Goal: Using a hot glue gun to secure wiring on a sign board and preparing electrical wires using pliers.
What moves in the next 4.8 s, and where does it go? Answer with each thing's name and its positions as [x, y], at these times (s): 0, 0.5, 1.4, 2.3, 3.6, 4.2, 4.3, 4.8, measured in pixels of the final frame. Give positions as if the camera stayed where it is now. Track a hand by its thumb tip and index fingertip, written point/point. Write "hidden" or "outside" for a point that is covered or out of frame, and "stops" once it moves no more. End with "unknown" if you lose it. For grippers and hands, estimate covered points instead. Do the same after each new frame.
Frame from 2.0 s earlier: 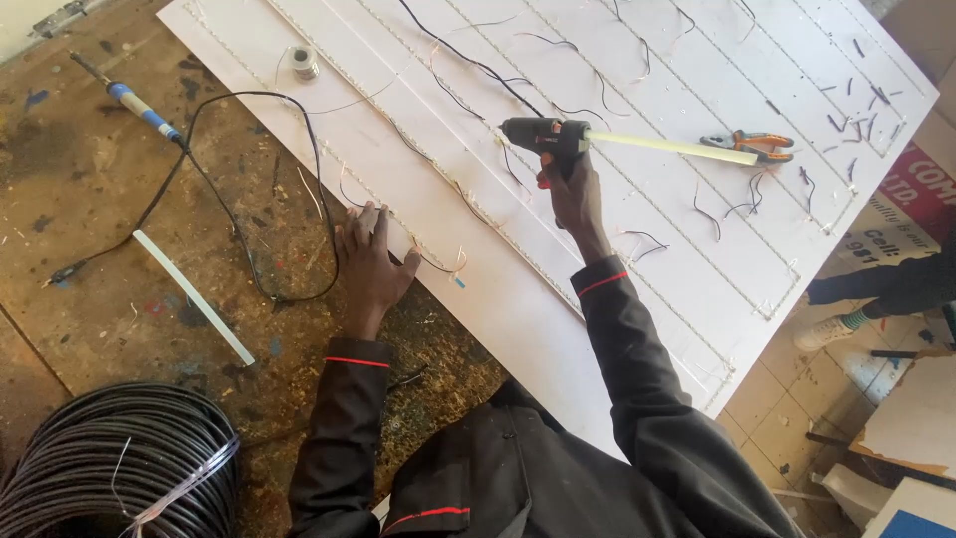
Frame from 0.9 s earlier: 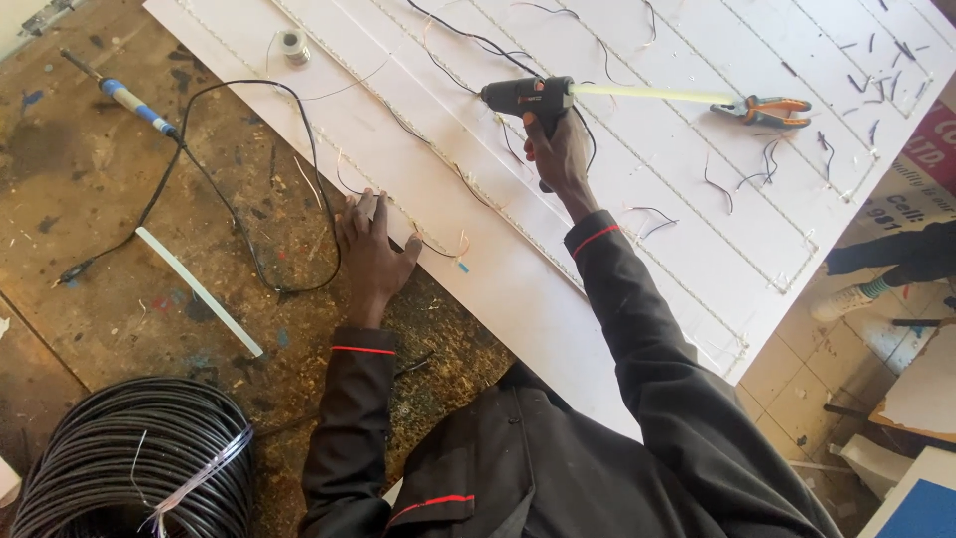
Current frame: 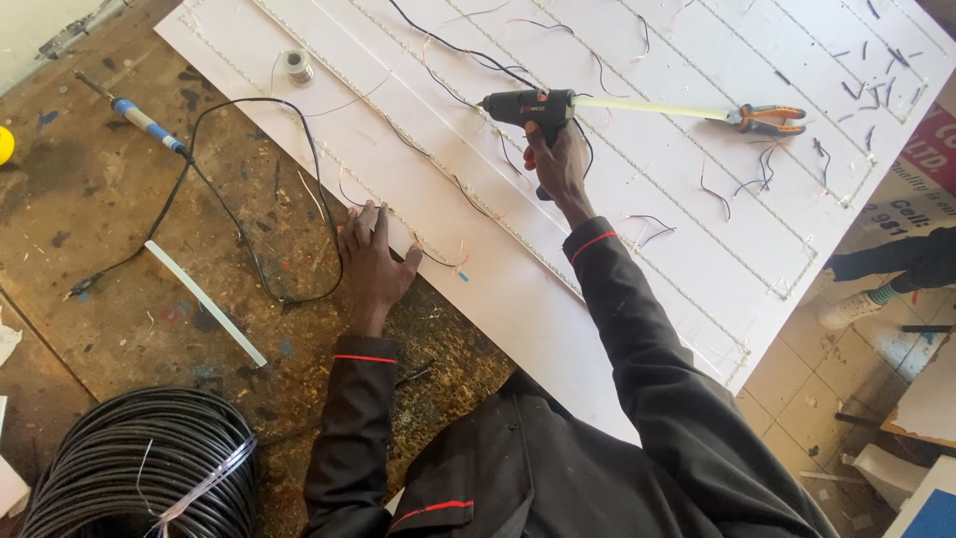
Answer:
black hot glue gun with glue stick: [533, 111] [571, 108] [602, 85] [583, 84] [604, 97] stops
right hand: [531, 122]/[535, 133] [565, 123]/[569, 131] [601, 90]/[596, 89] [578, 90]/[578, 102] [598, 105]/[603, 112] stops

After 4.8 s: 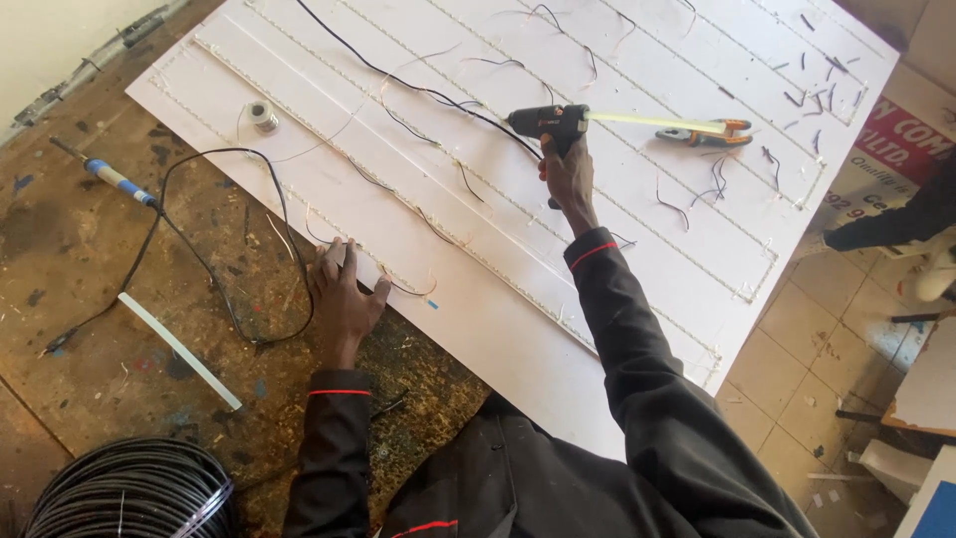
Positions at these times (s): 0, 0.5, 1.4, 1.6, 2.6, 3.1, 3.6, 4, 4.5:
black hot glue gun with glue stick: [551, 124] [558, 133] [601, 159] [677, 147] [713, 143] [713, 30] outside [628, 29] [623, 42]
left hand: [386, 280]/[354, 242] [386, 279]/[353, 242] [390, 280]/[356, 239] [390, 283]/[355, 241] [553, 296]/[529, 262] [567, 178]/[532, 164] [551, 142]/[528, 154] [560, 143]/[529, 156] [555, 149]/[526, 159]
right hand: [547, 135]/[553, 141] [550, 144]/[556, 152] [596, 174]/[597, 172] [669, 170]/[671, 154] [720, 167]/[714, 137] [717, 52]/[705, 34] outside [636, 36]/[627, 42] [632, 53]/[632, 53]

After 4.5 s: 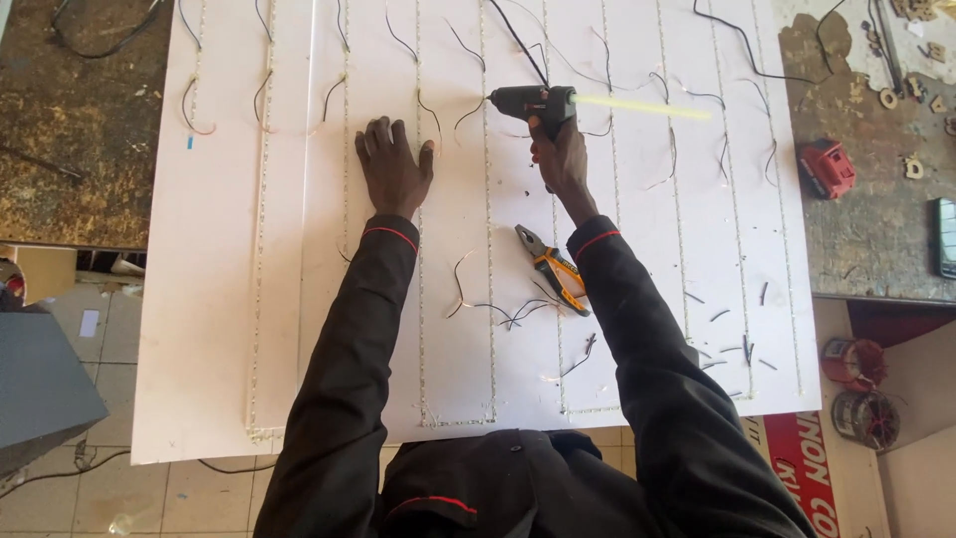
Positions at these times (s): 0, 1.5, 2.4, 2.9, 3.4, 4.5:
black hot glue gun with glue stick: [536, 105] [538, 104] [552, 101] [539, 80] [534, 74] [540, 81]
right hand: [531, 118]/[544, 127] [532, 114]/[543, 127] [548, 114]/[554, 123] [532, 86]/[539, 98] [528, 82]/[536, 95] [533, 89]/[541, 100]

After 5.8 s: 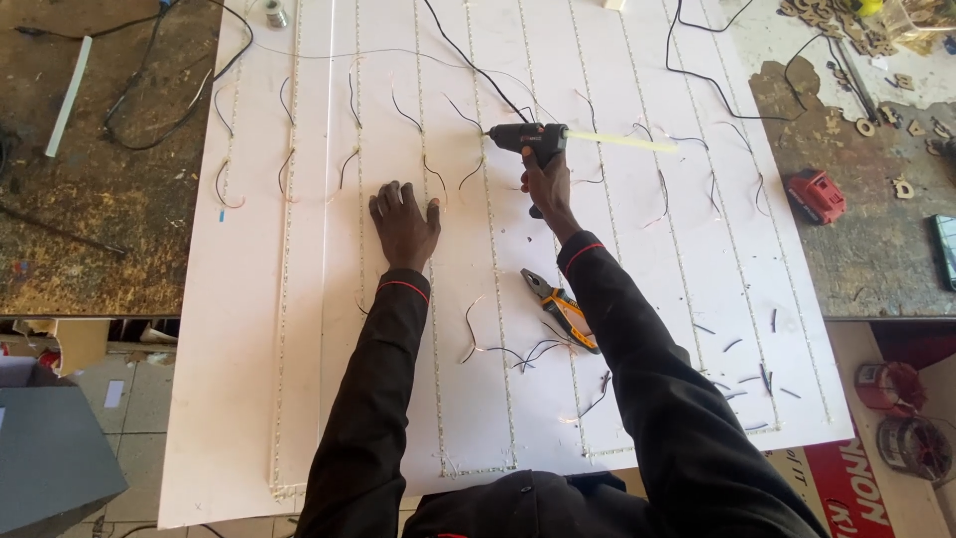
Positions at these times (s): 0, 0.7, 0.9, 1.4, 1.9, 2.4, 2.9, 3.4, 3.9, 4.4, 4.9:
black hot glue gun with glue stick: [530, 140] [532, 138] [551, 135] [631, 142] [636, 150] [690, 73] [692, 95] [811, 55] [662, 139] [602, 131] [598, 132]
left hand: [435, 200]/[410, 189] [436, 199]/[410, 187] [436, 199]/[411, 187] [434, 203]/[409, 189] [432, 202]/[407, 189] [433, 202]/[410, 191] [434, 200]/[410, 190] [496, 168]/[502, 163] [535, 133]/[538, 125] [502, 126]/[497, 103] [379, 193]/[372, 189]
right hand: [524, 146]/[533, 156] [526, 145]/[534, 154] [542, 146]/[554, 151] [643, 146]/[619, 153] [658, 166]/[622, 164] [677, 92]/[673, 72] [681, 101]/[680, 94] [769, 56]/[828, 34] [650, 158]/[665, 128] [602, 139]/[614, 147] [596, 142]/[611, 146]

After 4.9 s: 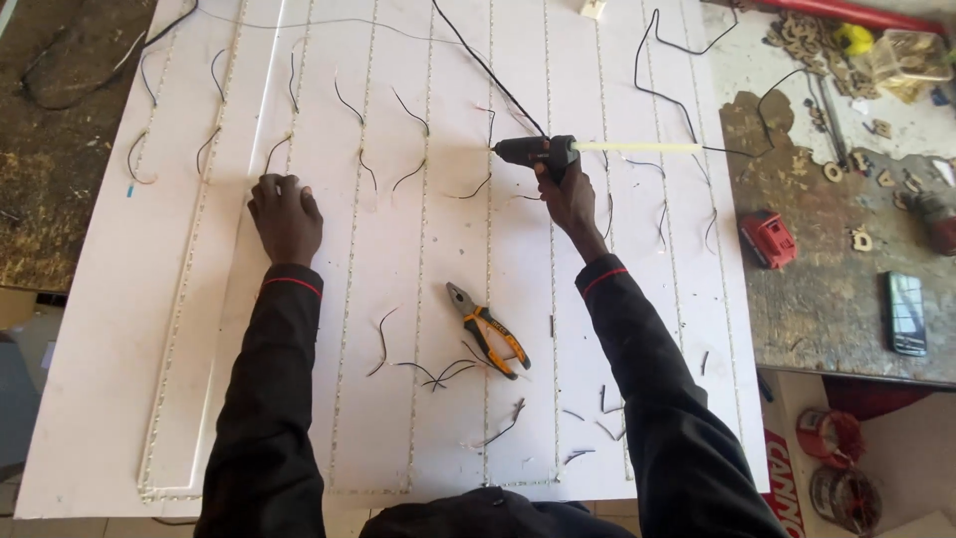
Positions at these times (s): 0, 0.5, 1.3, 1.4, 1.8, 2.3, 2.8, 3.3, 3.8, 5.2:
black hot glue gun with glue stick: [539, 152] [559, 158] [544, 153] [543, 152] [541, 148] [543, 163] [540, 168] [540, 167] [542, 169] [652, 156]
right hand: [535, 163]/[553, 169] [553, 177]/[570, 183] [540, 163]/[562, 170] [539, 163]/[561, 169] [536, 157]/[560, 157] [539, 179]/[554, 180] [538, 181]/[558, 183] [541, 185]/[565, 178] [539, 189]/[567, 177] [652, 159]/[639, 165]

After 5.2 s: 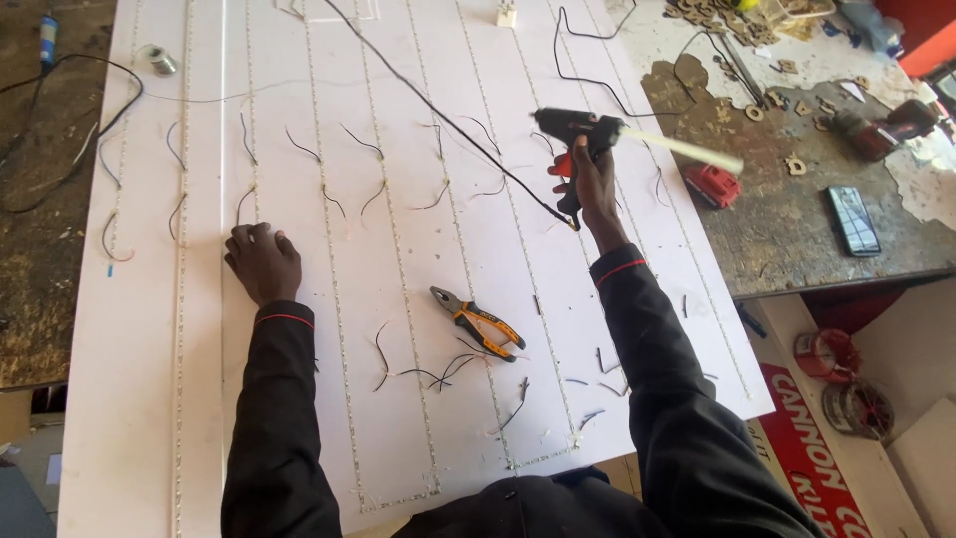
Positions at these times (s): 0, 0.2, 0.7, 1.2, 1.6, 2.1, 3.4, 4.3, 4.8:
black hot glue gun with glue stick: [583, 130] [553, 148] [542, 153] [536, 150] [540, 154] [537, 153] [548, 152] [549, 176] [545, 178]
left hand: [278, 235]/[267, 229] [278, 234]/[267, 229] [276, 236]/[265, 231] [274, 237]/[265, 231] [274, 236]/[264, 231] [273, 237]/[264, 231] [275, 238]/[265, 232] [409, 125]/[416, 111] [229, 81]/[231, 77]
right hand: [583, 132]/[574, 141] [561, 142]/[552, 158] [540, 154]/[539, 164] [534, 150]/[535, 160] [536, 149]/[537, 163] [533, 151]/[537, 164] [567, 157]/[541, 162] [566, 186]/[535, 184] [562, 188]/[539, 189]

